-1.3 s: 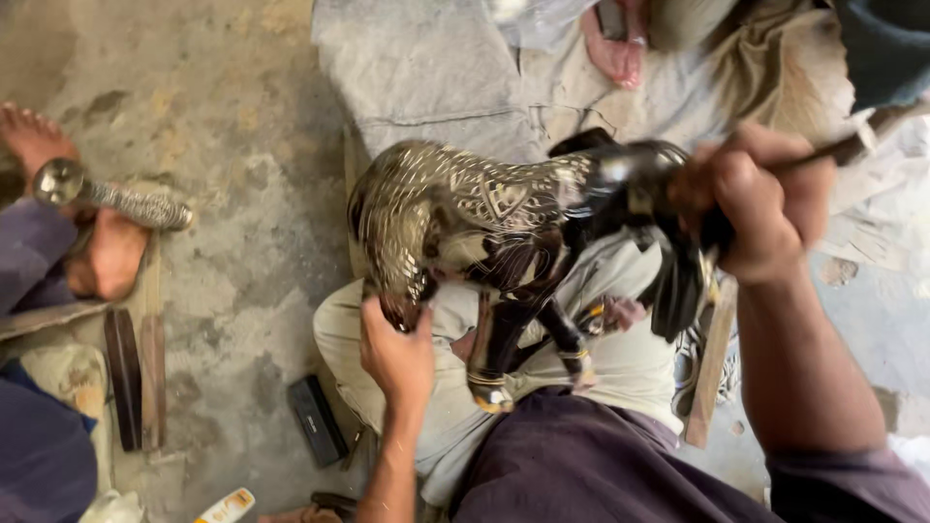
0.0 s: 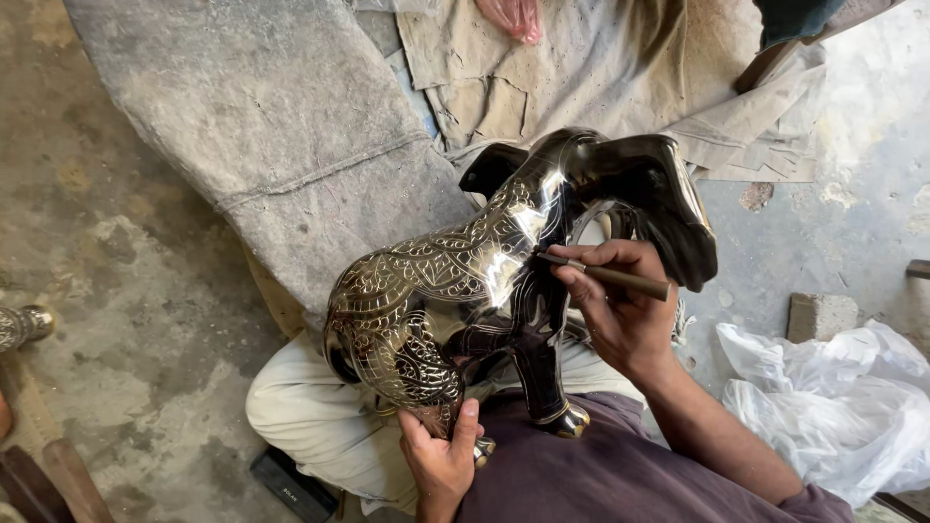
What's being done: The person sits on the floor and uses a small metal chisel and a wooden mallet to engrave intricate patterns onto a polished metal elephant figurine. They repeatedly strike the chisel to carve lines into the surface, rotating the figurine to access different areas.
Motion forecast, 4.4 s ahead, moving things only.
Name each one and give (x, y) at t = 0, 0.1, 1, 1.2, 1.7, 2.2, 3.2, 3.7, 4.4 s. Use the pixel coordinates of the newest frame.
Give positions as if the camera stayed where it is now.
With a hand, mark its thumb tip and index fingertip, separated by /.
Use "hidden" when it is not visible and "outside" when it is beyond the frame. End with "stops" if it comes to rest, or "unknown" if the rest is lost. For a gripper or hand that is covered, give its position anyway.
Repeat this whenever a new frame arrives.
small metal engraving chisel: (607, 276) (605, 275) (597, 272) (602, 275) (600, 278) (603, 290) (592, 263) (600, 256) (603, 262)
left hand: (470, 401)/(441, 394) (470, 401)/(440, 393) (467, 404)/(430, 391) (467, 405)/(431, 393) (466, 405)/(430, 392) (464, 405)/(425, 388) (459, 406)/(425, 394) stops
right hand: (569, 277)/(587, 255) (568, 277)/(579, 252) (555, 275)/(567, 260) (559, 272)/(570, 260) (560, 280)/(566, 266) (563, 299)/(570, 282) (557, 260)/(559, 239) stops

